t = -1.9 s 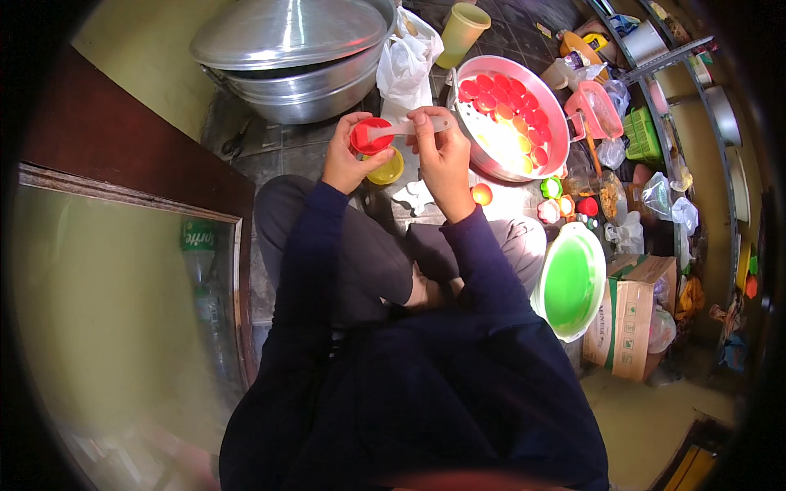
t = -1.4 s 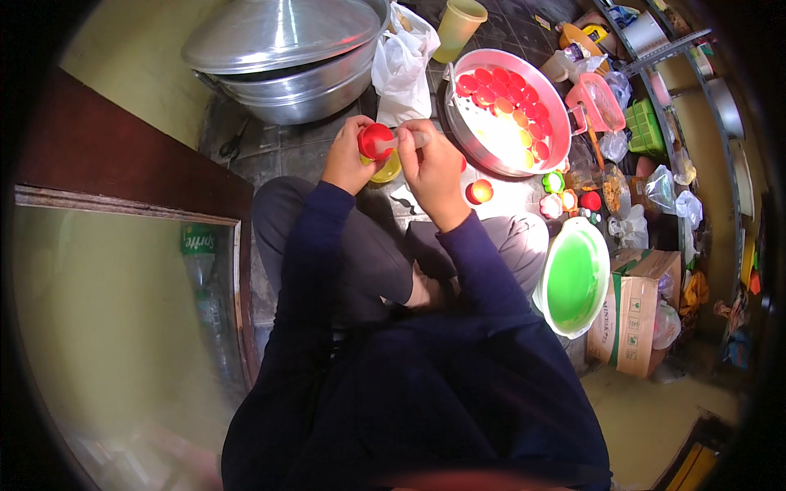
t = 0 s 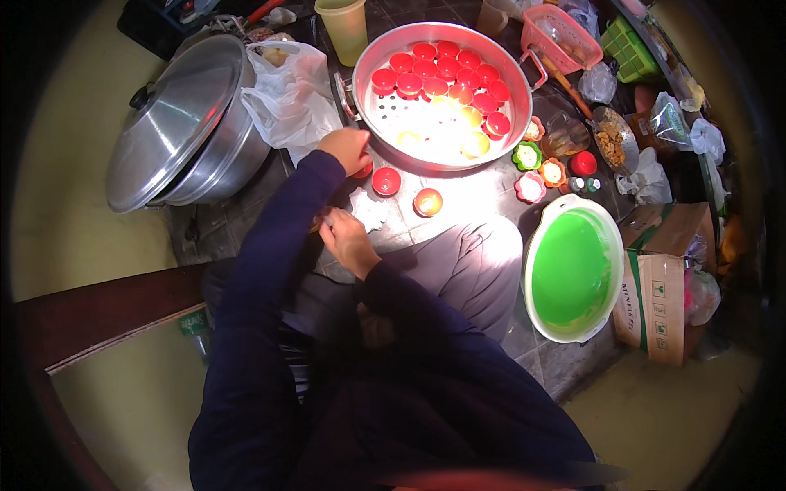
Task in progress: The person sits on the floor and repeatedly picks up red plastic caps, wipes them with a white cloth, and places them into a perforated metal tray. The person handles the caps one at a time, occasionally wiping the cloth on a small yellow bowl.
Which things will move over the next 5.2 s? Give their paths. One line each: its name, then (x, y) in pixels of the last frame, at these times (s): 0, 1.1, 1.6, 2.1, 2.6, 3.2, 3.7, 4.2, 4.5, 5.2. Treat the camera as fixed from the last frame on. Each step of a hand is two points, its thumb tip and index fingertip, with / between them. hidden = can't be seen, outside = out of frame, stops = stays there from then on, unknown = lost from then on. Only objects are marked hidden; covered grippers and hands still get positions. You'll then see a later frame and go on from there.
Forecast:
red silicone brush with a translucent handle: hidden (332, 197) (288, 189) (263, 179) (251, 224) (264, 197) (238, 216) (253, 213) (273, 188) (307, 196)
small red plastic cup mold: hidden (262, 194) (264, 192) (261, 202) (261, 200) (254, 204) (257, 202) (258, 206) (254, 211) (265, 190)
left hand: (369, 162)/(367, 141) (259, 191)/(254, 205) (259, 187)/(268, 183) (243, 185)/(279, 173) (245, 185)/(267, 173) (257, 202)/(253, 175) (241, 191)/(266, 173) (242, 194)/(270, 179) (243, 204)/(258, 179) (259, 175)/(269, 167)
right hand: (323, 223)/(323, 215) (363, 185)/(357, 186) (296, 180)/(299, 176) (254, 171)/(260, 164) (248, 221)/(243, 210) (263, 175)/(268, 173) (239, 212)/(239, 206) (259, 205)/(261, 197) (281, 166)/(282, 173) (311, 190)/(314, 185)

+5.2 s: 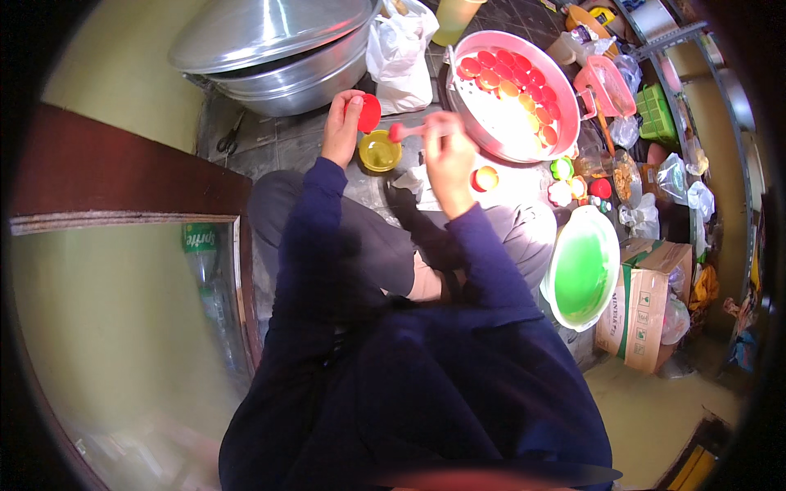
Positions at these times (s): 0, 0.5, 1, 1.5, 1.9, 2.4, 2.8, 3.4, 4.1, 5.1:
red silicone brush with a translucent handle: (415, 130) hidden hidden hidden (424, 176) (461, 157) (437, 159) (435, 155) (443, 158) (441, 145)
small red plastic cup mold: (365, 113) (398, 131) (411, 132) stops
small red plastic cup mold: hidden hidden hidden hidden (502, 99) (398, 150) (411, 159) (412, 160) (407, 158) (399, 156)
left hand: (357, 98)/(363, 97) (396, 112)/(393, 118) (413, 116)/(408, 109) (476, 126)/(475, 111) (483, 113)/(493, 83) (399, 164)/(397, 126) (412, 169)/(410, 132) (418, 174)/(414, 135) (421, 175)/(410, 136) (422, 178)/(404, 135)
right hand: (423, 126)/(424, 124) (414, 172)/(417, 171) (420, 184)/(422, 180) (409, 200)/(414, 188) (429, 177)/(431, 173) (499, 159)/(489, 155) (441, 158)/(442, 153) (446, 147)/(447, 144) (449, 156)/(450, 150) (468, 133)/(459, 135)

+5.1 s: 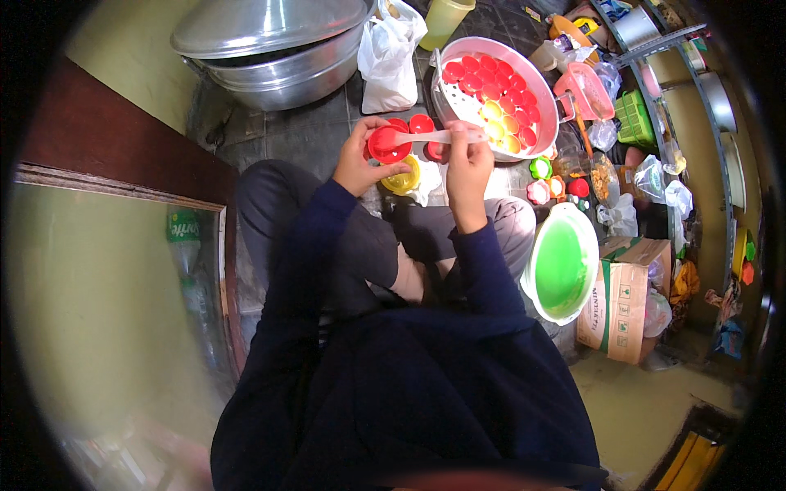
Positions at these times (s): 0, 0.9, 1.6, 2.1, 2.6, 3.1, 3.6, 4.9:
red silicone brush with a translucent handle: (427, 137) (413, 166) (403, 169) (405, 168) (408, 167) (406, 173) (407, 172) (420, 141)
small red plastic cup mold: (388, 145) (364, 130) stops
small red plastic cup mold: hidden hidden (486, 139) (470, 139) (431, 113) (362, 138) (360, 136) (391, 138)
left hand: (408, 169)/(392, 129) (376, 145)/(359, 118) (447, 125)/(449, 106) (462, 137)/(464, 119) (429, 131)/(423, 101) (372, 149)/(357, 126) (371, 150)/(355, 124) (397, 156)/(393, 122)
right hand: (453, 126)/(445, 129) (425, 157)/(427, 155) (409, 167)/(411, 164) (438, 164)/(422, 152) (413, 160)/(414, 159) (415, 165)/(416, 165) (415, 165)/(417, 165) (427, 131)/(429, 129)

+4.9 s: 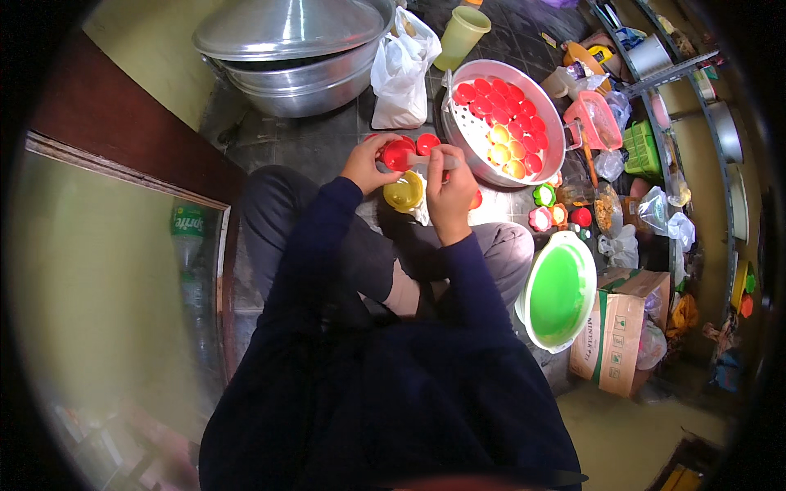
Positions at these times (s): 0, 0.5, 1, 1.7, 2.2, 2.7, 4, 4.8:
red silicone brush with a translucent handle: (424, 160) (423, 155) (425, 161) (431, 158) (435, 149) (419, 155) (418, 190) hidden
small red plastic cup mold: (397, 155) (397, 155) (397, 161) (398, 152) (401, 154) (399, 163) (349, 145) (347, 153)
left hand: (401, 173)/(401, 139) (401, 174)/(402, 142) (398, 174)/(398, 141) (404, 173)/(401, 138) (408, 174)/(403, 137) (399, 175)/(403, 146) (348, 158)/(340, 121) (478, 143)/(474, 138)
right hand: (431, 151)/(433, 149) (431, 147)/(434, 145) (437, 147)/(439, 148) (438, 159)/(440, 154) (447, 136)/(444, 138) (429, 141)/(431, 141) (421, 183)/(421, 184) (409, 190)/(406, 179)

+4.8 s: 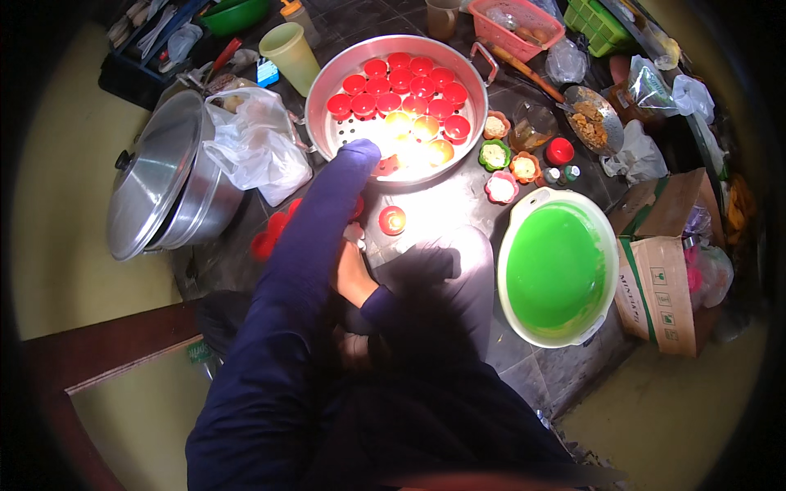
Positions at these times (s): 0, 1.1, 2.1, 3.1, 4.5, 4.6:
red silicone brush with a translucent handle: hidden (280, 248) (281, 246) (257, 263) (277, 268) (279, 263)
small red plastic cup mold: hidden (273, 254) (265, 256) (256, 257) (268, 249) (269, 248)
left hand: (388, 143)/(384, 139) (269, 248)/(281, 227) (279, 266)/(267, 230) (240, 249)/(274, 232) (276, 255)/(263, 224) (277, 253)/(264, 223)
right hand: (325, 250)/(320, 240) (281, 240)/(287, 235) (286, 230)/(293, 227) (262, 261)/(263, 252) (279, 258)/(279, 253) (284, 255)/(285, 250)

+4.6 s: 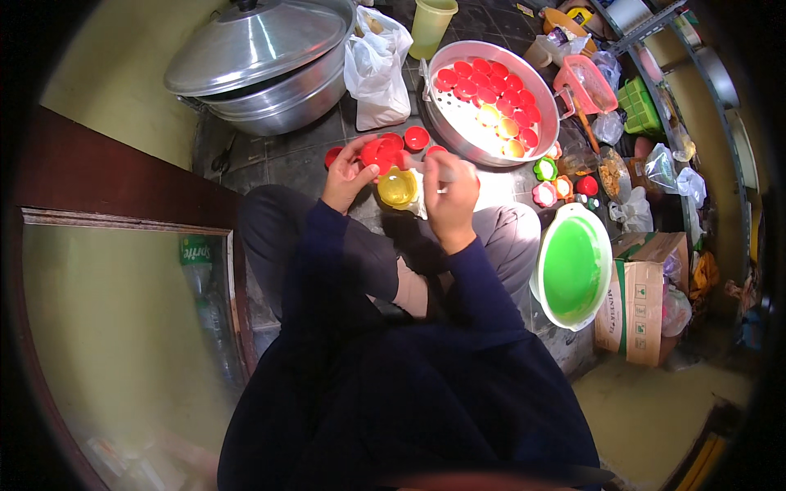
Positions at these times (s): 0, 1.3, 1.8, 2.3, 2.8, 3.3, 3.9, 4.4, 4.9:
red silicone brush with a translucent handle: (418, 166) hidden hidden (412, 187) (445, 164) (396, 161) (410, 157) (400, 171) (423, 168)
small red plastic cup mold: (378, 156) hidden (358, 172) (358, 172) (358, 172) hidden hidden hidden hidden
small red plastic cup mold: (512, 149) (512, 149) (510, 144) (383, 158) (363, 152) (371, 162) (383, 168) (377, 165) (386, 172)
left hand: (375, 166)/(372, 135) (476, 133)/(473, 124) (501, 142)/(493, 132) (366, 151)/(369, 149) (351, 151)/(356, 142) (356, 154)/(372, 142) (370, 163)/(384, 145) (354, 154)/(380, 153) (375, 168)/(390, 147)
right hand: (428, 160)/(433, 156) (403, 181)/(403, 178) (393, 187)/(392, 175) (415, 172)/(417, 174) (472, 153)/(465, 155) (396, 162)/(400, 155) (428, 140)/(423, 145) (403, 177)/(406, 169) (439, 152)/(435, 155)

